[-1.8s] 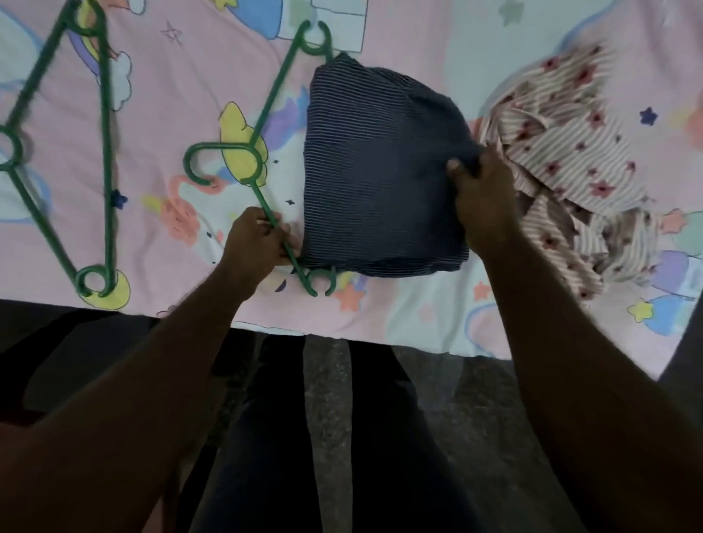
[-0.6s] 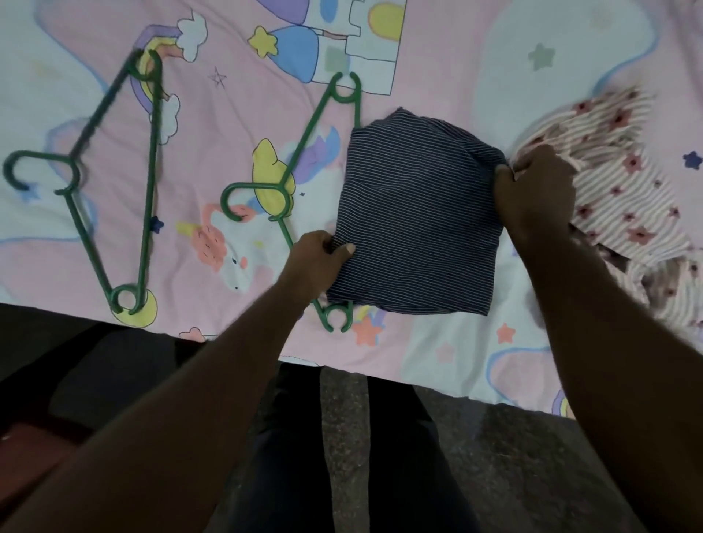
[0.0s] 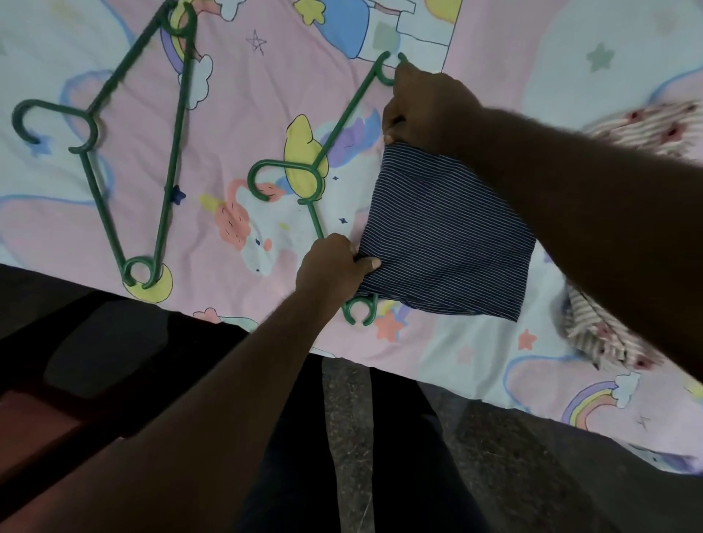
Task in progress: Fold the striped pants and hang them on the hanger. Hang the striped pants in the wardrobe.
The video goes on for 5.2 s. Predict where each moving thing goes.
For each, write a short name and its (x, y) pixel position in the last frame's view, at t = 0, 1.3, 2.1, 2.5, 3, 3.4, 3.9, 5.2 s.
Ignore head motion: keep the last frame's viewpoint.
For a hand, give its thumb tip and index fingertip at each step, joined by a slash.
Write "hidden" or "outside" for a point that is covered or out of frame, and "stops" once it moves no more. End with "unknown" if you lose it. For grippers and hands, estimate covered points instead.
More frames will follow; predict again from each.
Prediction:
navy striped pants: (445, 231) (451, 207) (467, 230) outside hidden hidden hidden hidden
green plastic hanger: (323, 181) (324, 181) (351, 123) hidden hidden hidden hidden hidden
left hand: (374, 258)/(347, 270) (387, 247)/(370, 239) (390, 281)/(378, 260) outside unknown
right hand: (390, 136)/(393, 132) (466, 233)/(495, 197) (492, 233)/(532, 142) outside unknown

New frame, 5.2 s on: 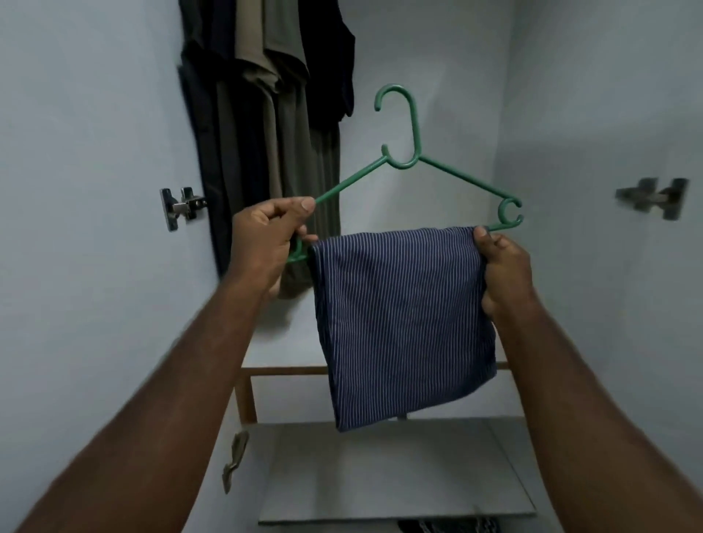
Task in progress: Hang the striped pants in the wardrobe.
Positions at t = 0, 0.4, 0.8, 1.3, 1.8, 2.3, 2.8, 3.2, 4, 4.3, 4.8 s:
navy striped pants: (404, 321) (402, 219) (394, 190) (377, 124) (360, 82) (350, 67) (343, 43) (341, 33) (379, 51) (386, 49) (399, 37)
green plastic hanger: (409, 165) (411, 109) (395, 90) (385, 11) outside outside outside outside outside stops
left hand: (311, 203)/(311, 206) (310, 133)/(315, 131) (352, 124)/(350, 128) (352, 21)/outside outside outside outside outside (376, 47)/outside (393, 95)/(385, 52) (397, 89)/(392, 78)
right hand: (473, 229)/(463, 238) (451, 161)/(445, 163) (431, 133)/(427, 135) (411, 74)/(421, 79) (395, 35)/(392, 40) (385, 26)/(382, 29) (370, 34)/(367, 35) (366, 13)/(364, 13) (400, 45)/(379, 51) (397, 75)/(392, 65) (404, 75)/(403, 57)

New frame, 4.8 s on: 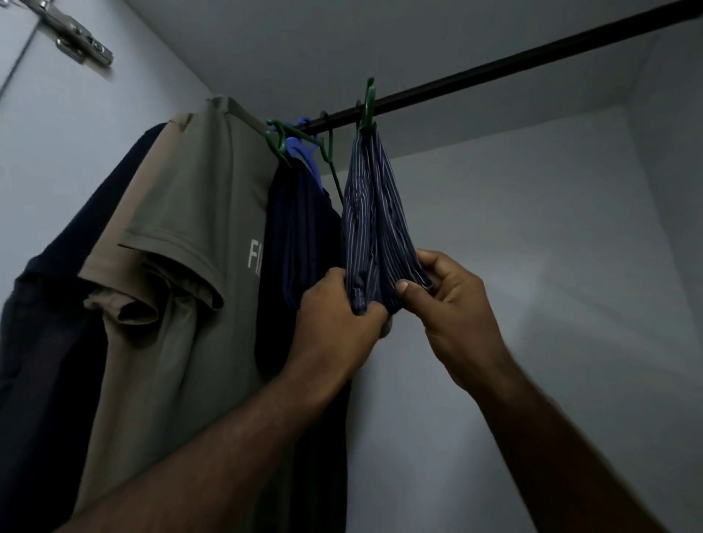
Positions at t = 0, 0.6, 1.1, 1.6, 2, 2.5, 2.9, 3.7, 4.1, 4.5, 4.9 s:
navy striped pants: (376, 225) (328, 203) (340, 219) (356, 232) (355, 240) (351, 238) (360, 239) (369, 249) (354, 267) (347, 262) (334, 264)
green plastic hanger: (368, 110) (368, 110) (353, 134) (355, 135) (359, 142) (359, 142) (359, 142) (368, 138) (363, 138) (355, 143) (328, 148)
left hand: (385, 306)/(372, 289) (321, 270)/(321, 258) (330, 242)/(316, 256) (321, 247)/(304, 235) (310, 258)/(324, 236) (330, 273)/(321, 239) (336, 275)/(327, 239) (350, 244)/(308, 172) (364, 138)/(335, 162) (313, 107)/(308, 130) (292, 121)/(292, 148)
right hand: (402, 282)/(395, 254) (336, 273)/(334, 260) (306, 299)/(309, 271) (440, 295)/(425, 306) (434, 301)/(425, 308) (421, 321)/(400, 332) (414, 298)/(398, 305) (392, 314)/(396, 312) (378, 246)/(394, 248) (351, 157)/(355, 175) (329, 166)/(333, 186)

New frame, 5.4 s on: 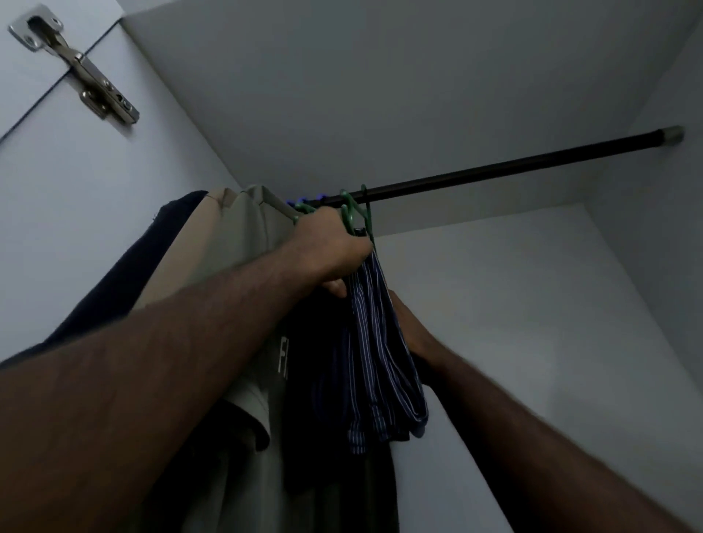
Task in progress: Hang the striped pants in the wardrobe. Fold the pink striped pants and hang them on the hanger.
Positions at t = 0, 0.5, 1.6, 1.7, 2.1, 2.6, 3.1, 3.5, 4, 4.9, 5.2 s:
navy striped pants: (379, 352) (373, 328) hidden hidden hidden hidden hidden hidden hidden hidden hidden
left hand: (363, 242)/(347, 252) (389, 409)/(373, 392) unknown
right hand: (355, 288)/(357, 284) (412, 355)/(377, 377) unknown

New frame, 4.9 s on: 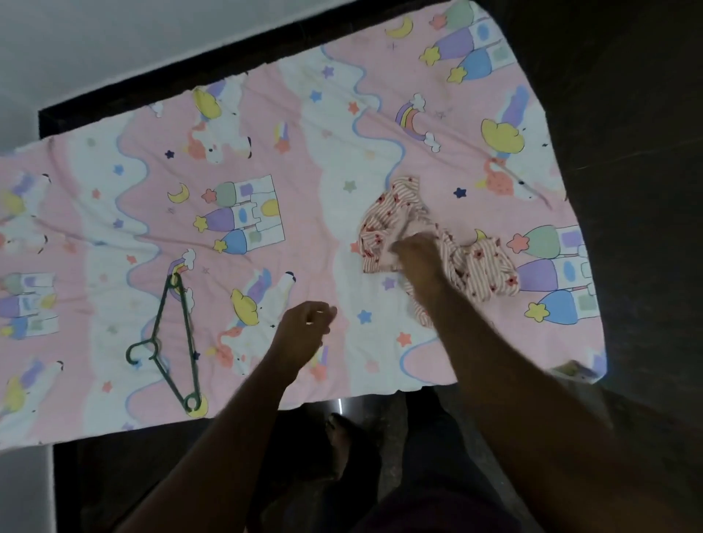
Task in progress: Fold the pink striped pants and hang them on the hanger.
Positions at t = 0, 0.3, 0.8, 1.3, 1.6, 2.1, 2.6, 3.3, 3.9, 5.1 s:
pink striped floral pants: (437, 253) (392, 288) (209, 348) (173, 403) (245, 389) (294, 327) (344, 389) (260, 350) (210, 368) (240, 316)
left hand: (332, 306)/(329, 308) (280, 282)/(290, 284) outside/(30, 261) outside outside unknown
right hand: (393, 252)/(389, 256) (289, 339)/(294, 338) (120, 303)/(139, 310) outside/(29, 397) (39, 199)/(130, 263) (347, 294)/(360, 309) (199, 303)/(218, 319) (344, 314)/(347, 337) (261, 307)/(273, 303) (327, 264)/(325, 274)

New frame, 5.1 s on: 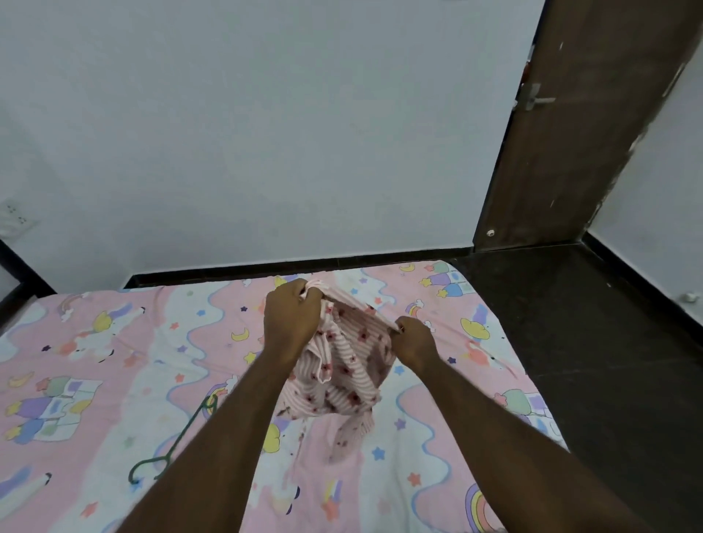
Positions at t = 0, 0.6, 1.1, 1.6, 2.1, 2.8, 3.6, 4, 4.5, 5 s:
pink striped floral pants: (343, 357) (362, 384) (361, 404) (353, 404) (343, 402) (343, 400) (350, 394) (332, 360) (356, 382) (378, 387)
left hand: (310, 288)/(300, 307) (359, 340)/(357, 309) (341, 332)/(327, 347) (363, 360)/(368, 355) (331, 350)/(337, 356) (343, 328)/(343, 349) (353, 338)/(358, 356) (314, 302)/(336, 313) (340, 364)/(292, 351) (333, 322)/(348, 329)
right hand: (393, 336)/(393, 339) (351, 330)/(352, 331) (386, 377)/(401, 366) (359, 336)/(358, 339) (397, 347)/(401, 361) (365, 366)/(366, 372) (367, 303)/(351, 328) (345, 380)/(342, 374) (347, 313)/(340, 319) (365, 356)/(372, 352)

